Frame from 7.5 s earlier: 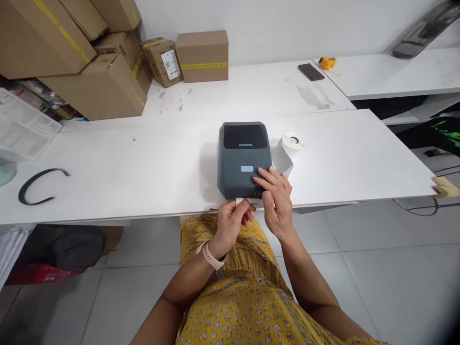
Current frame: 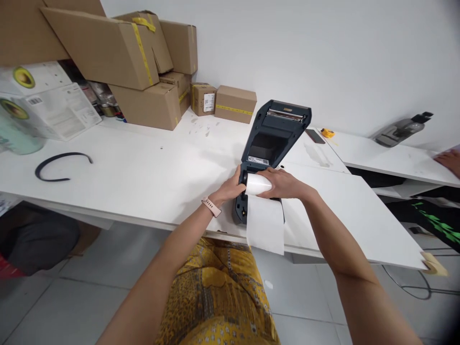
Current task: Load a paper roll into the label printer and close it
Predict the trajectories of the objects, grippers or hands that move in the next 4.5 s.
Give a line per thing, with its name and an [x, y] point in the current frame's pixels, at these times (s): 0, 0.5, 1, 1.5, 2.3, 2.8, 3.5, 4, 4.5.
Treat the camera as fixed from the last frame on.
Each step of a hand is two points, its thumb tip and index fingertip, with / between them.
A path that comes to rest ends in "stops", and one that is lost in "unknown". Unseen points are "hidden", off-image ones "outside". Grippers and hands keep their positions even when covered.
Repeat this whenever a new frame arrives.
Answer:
dark gray label printer: [264, 163] [265, 165] [267, 168] [271, 185] [267, 191] [267, 191] [265, 191] [266, 193] [269, 194]
right hand: [259, 194]/[255, 177] [275, 161]/[272, 157] [322, 126]/[304, 118] [305, 197]/[297, 176] [290, 221]/[278, 210] [286, 214]/[281, 207] [282, 214]/[276, 200] [285, 219]/[283, 201] [287, 220]/[276, 197]

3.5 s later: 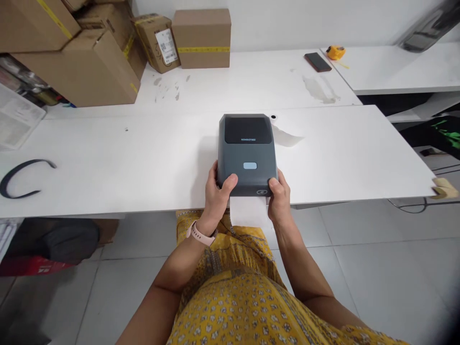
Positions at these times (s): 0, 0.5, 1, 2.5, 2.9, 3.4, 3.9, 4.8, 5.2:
dark gray label printer: [248, 156] [247, 160] [247, 161] [248, 156] [247, 135] [246, 127] [248, 127] [247, 123] [246, 127]
large white label roll: [240, 152] [240, 152] [240, 152] [240, 152] [240, 152] [240, 152] [240, 152] [237, 150] [299, 121]
left hand: [236, 174]/[225, 160] [227, 200]/[219, 195] [252, 208]/[249, 212] [217, 182]/[215, 158] [216, 136]/[207, 119] [229, 156]/[221, 132] [226, 156]/[229, 134] [222, 161]/[224, 160] [222, 160]/[224, 159]
right hand: [270, 179]/[264, 163] [271, 185]/[268, 165] [271, 187]/[257, 162] [289, 181]/[280, 151] [312, 71]/[312, 13] [280, 19]/outside [247, 81]/[244, 72] [241, 164]/[229, 142] [292, 155]/[264, 124]

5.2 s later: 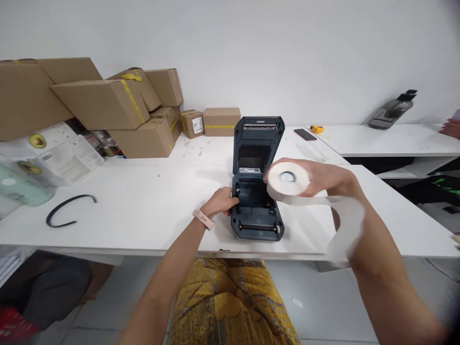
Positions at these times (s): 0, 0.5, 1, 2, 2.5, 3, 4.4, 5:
dark gray label printer: [256, 178] [254, 179] [254, 180] [257, 175] [257, 176] [257, 177] [258, 203] [258, 201]
small white paper roll: [275, 173] [275, 173] [275, 173] [254, 199] [254, 204] [259, 200] hidden hidden
large white label roll: [287, 181] [301, 204] [292, 199] stops
left hand: [236, 203]/[238, 202] [235, 203]/[238, 200] [235, 202]/[239, 199] [236, 202]/[240, 200] [239, 200]/[239, 196] [237, 207]/[244, 189] [254, 244]/[257, 243] [257, 240]/[254, 222]
right hand: [293, 201]/[269, 178] [295, 216]/[285, 199] [291, 170]/[288, 166] [247, 204]/[248, 199] [247, 203]/[246, 204] [249, 200]/[253, 203] [277, 236]/[267, 217] [284, 238]/[266, 220]

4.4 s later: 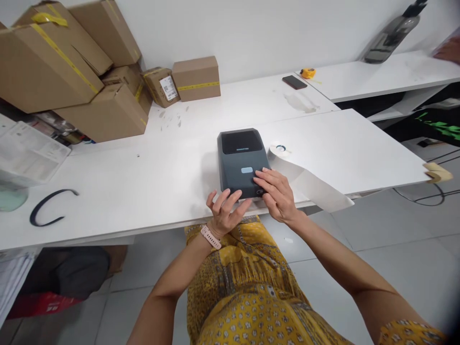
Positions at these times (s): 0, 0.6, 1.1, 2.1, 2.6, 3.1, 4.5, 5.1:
dark gray label printer: [244, 164] [244, 162] [244, 163] [245, 160] [242, 143] hidden [241, 137] [241, 136]
small white paper roll: hidden hidden hidden hidden [240, 165] [240, 165] [268, 129] [267, 134]
left hand: [245, 204]/[248, 203] [247, 199]/[241, 184] [249, 197]/[254, 209] [220, 188]/[218, 170] [220, 165]/[215, 156] unknown
right hand: [265, 193]/[253, 177] [272, 193]/[253, 179] [273, 195]/[260, 174] [271, 188]/[265, 161] [263, 89]/[279, 35] [242, 131]/[234, 132] [263, 136]/[268, 129] [280, 165]/[270, 152]

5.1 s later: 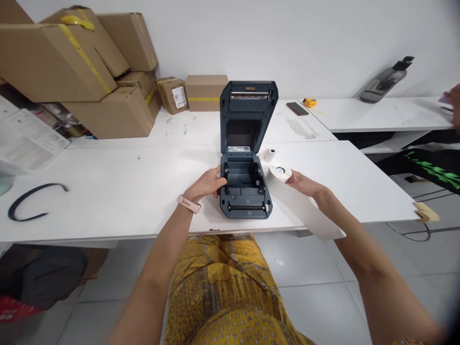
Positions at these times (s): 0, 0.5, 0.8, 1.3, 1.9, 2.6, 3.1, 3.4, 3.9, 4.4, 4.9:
dark gray label printer: [245, 154] [245, 152] [244, 152] [244, 155] [243, 164] [246, 183] stops
large white label roll: [280, 175] [261, 172] [237, 177] [236, 178] [241, 177] hidden hidden hidden hidden hidden hidden
left hand: [226, 183]/[231, 175] [226, 183]/[231, 176] [225, 184]/[230, 176] [225, 184]/[231, 174] [224, 217]/[243, 198] [246, 237]/[248, 225] [238, 216]/[243, 202] [238, 214]/[243, 201] [241, 232]/[235, 245] [233, 228]/[231, 239] [227, 211]/[218, 190]
right hand: [281, 187]/[271, 172] [262, 181]/[249, 164] [245, 187]/[239, 171] [236, 165]/[234, 157] [270, 100]/[251, 96] [267, 217]/[253, 199] [269, 221]/[248, 205] [270, 219]/[252, 204] [280, 212]/[266, 190] [266, 203]/[249, 192] [264, 200]/[251, 190]

